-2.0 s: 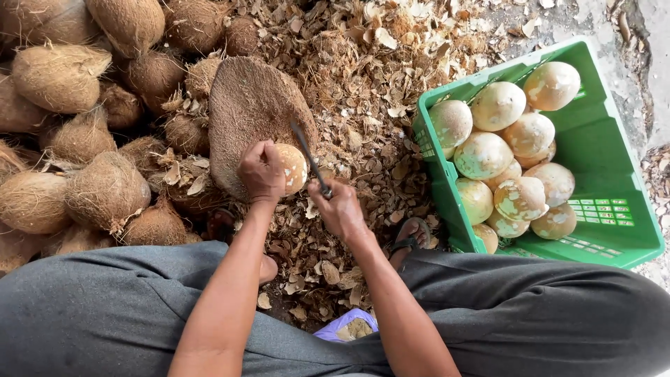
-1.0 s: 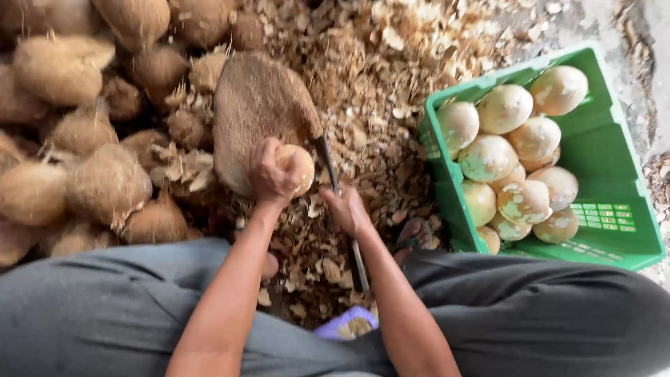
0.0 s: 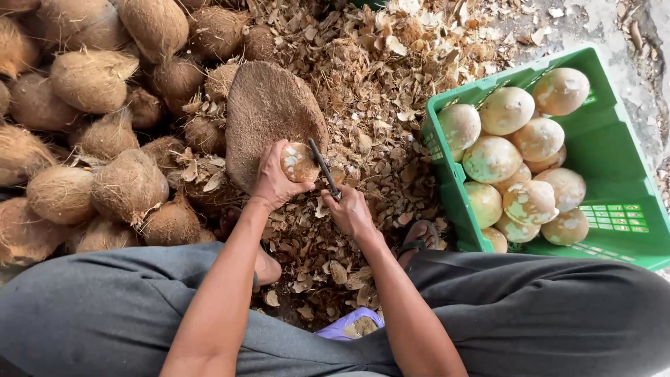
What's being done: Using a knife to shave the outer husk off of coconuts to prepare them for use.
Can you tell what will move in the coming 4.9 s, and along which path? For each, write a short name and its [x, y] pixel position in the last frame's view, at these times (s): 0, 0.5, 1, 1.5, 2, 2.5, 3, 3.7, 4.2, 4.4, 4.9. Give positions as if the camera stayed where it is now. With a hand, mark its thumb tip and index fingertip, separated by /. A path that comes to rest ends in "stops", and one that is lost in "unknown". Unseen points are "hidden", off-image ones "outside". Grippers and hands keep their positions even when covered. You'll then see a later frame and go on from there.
long dark-handled knife: [336, 195] [339, 192] [328, 194] [347, 189] [352, 183] [343, 196] [333, 199] [335, 194] [343, 188] [343, 193] [337, 196]
left hand: [317, 183]/[288, 139] [315, 183]/[293, 143] [315, 183]/[294, 140] [316, 185]/[296, 140] [316, 188]/[296, 142] [322, 181]/[284, 145] [310, 197]/[290, 144] [311, 192]/[292, 143] [314, 189]/[294, 141] [310, 188]/[292, 140] [316, 169]/[276, 146]
right hand: [322, 195]/[326, 204] [324, 185]/[335, 203] [317, 188]/[326, 206] [333, 186]/[339, 200] [329, 175]/[341, 196] [329, 195]/[333, 207] [317, 190]/[325, 210] [318, 185]/[328, 206] [327, 178]/[330, 199] [329, 193]/[334, 208] [320, 198]/[329, 212]

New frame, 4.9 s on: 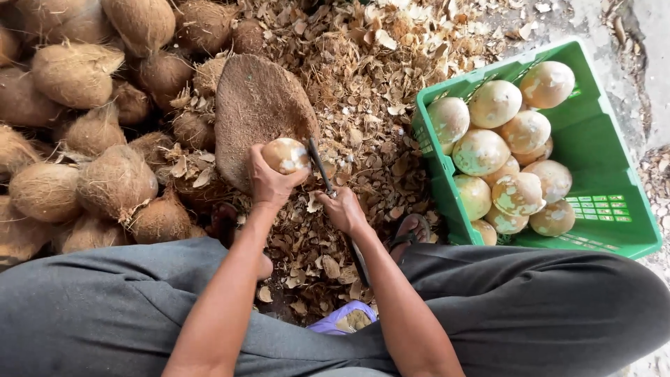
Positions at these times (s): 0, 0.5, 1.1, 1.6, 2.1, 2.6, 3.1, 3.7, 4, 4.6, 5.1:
left hand: [311, 168]/[270, 144] [309, 180]/[282, 131] [308, 177]/[281, 128] [310, 178]/[284, 131] [306, 172]/[272, 133] [308, 174]/[281, 127] [313, 172]/[285, 129] [311, 168]/[286, 129] [308, 174]/[281, 132] [305, 186]/[283, 136] [306, 185]/[274, 138]
right hand: [315, 197]/[324, 210] [312, 176]/[318, 197] [327, 182]/[327, 187] [312, 173]/[317, 195] [324, 180]/[329, 196] [311, 176]/[320, 197] [311, 183]/[322, 200] [325, 181]/[329, 193] [321, 192]/[326, 201] [307, 189]/[318, 201] [316, 186]/[321, 193]

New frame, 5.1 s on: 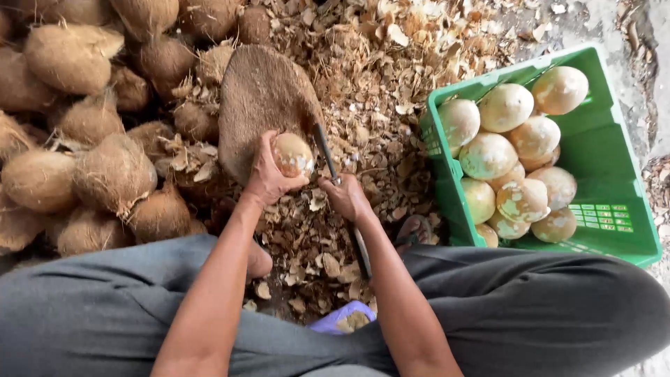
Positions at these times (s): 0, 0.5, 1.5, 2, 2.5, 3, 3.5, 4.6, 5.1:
long dark-handled knife: [337, 182] [338, 178] [324, 187] [332, 185] [341, 180] [331, 180] [332, 195] [339, 181] [332, 184]
left hand: [309, 178]/[279, 130] [313, 173]/[279, 122] [306, 180]/[291, 136] [306, 180]/[287, 134] [304, 180]/[285, 129] [298, 183]/[284, 134] stops
right hand: [320, 180]/[324, 187] [324, 175]/[324, 179] [312, 177]/[313, 194] [321, 183]/[323, 194] [323, 175]/[329, 192] [312, 175]/[313, 190] [316, 199]/[321, 211] [325, 172]/[324, 190] [314, 175]/[313, 190]

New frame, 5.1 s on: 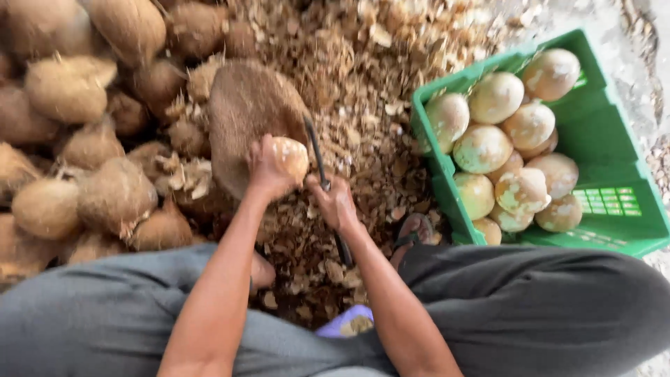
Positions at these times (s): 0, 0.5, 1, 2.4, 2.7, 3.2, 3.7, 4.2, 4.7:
partly shaved tan coconut: [286, 161] [281, 168] [281, 170] [287, 158] [286, 158] [288, 160] [284, 166] [311, 153] [296, 158]
long dark-handled knife: [326, 185] [331, 177] [330, 177] [322, 178] [328, 180] [334, 180] [343, 175] [353, 167] [342, 175]
left hand: [297, 179]/[273, 141] [289, 194]/[268, 140] [303, 191]/[260, 145] [303, 178]/[279, 134] [300, 178]/[275, 130] [306, 185]/[280, 133] [305, 175]/[272, 140] [302, 134]/[298, 115] [285, 128]/[283, 142]
right hand: [306, 178]/[308, 193] [310, 171]/[315, 183] [302, 173]/[311, 164] [307, 170]/[313, 192] [313, 182]/[321, 197] [319, 174]/[322, 188] [327, 174]/[330, 184] [342, 138]/[342, 163] [325, 155]/[326, 167]

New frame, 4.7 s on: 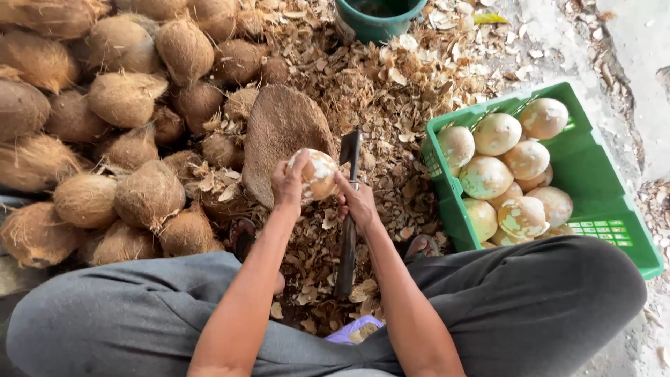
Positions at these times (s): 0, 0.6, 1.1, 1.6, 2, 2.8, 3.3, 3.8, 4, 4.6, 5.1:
partly shaved tan coconut: [312, 175] [292, 182] [294, 181] [294, 179] [294, 178] [291, 182] [292, 186] [292, 178] [296, 184] [296, 177] [293, 183]
long dark-handled knife: [352, 194] [336, 202] [335, 200] [319, 204] [327, 200] [325, 203] [338, 209] [334, 203] [335, 201] [337, 200] [341, 201]
left hand: [307, 147]/[301, 162] [294, 157]/[285, 161] [286, 155]/[287, 163] [285, 158]/[288, 164] [282, 155]/[284, 166] [279, 158]/[283, 165] [280, 162]/[283, 172] [275, 153]/[281, 159] [295, 155]/[292, 175] [280, 159]/[289, 167] [278, 164]/[284, 170]
right hand: [339, 174]/[337, 186] [322, 200]/[328, 212] [321, 193]/[324, 209] [307, 199]/[318, 213] [313, 194]/[319, 210] [312, 198]/[318, 216] [324, 209]/[334, 222] [318, 201]/[328, 214] [318, 196]/[328, 215] [330, 194]/[331, 210] [324, 194]/[329, 210]

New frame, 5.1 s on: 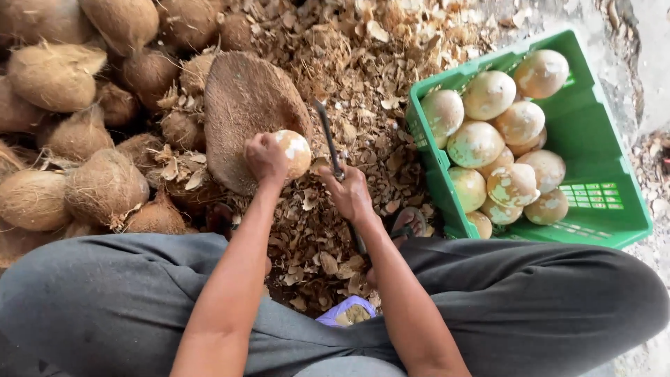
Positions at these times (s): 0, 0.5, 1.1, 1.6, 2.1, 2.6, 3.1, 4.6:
long dark-handled knife: [338, 174] [324, 181] [339, 177] [349, 181] [320, 182] [321, 181] [335, 170] [324, 179]
left hand: [267, 136]/[275, 141] [268, 138]/[275, 148] [285, 129]/[282, 141] [276, 134]/[277, 141] [261, 136]/[266, 146] [263, 136]/[267, 146] [263, 136]/[270, 149] [257, 138]/[263, 146]
right hand: [318, 169]/[326, 184] [310, 184]/[322, 198] [318, 173]/[325, 186] [332, 180]/[338, 188] [313, 177]/[313, 194] [308, 175]/[313, 194] [317, 160]/[317, 181] [312, 177]/[316, 193]

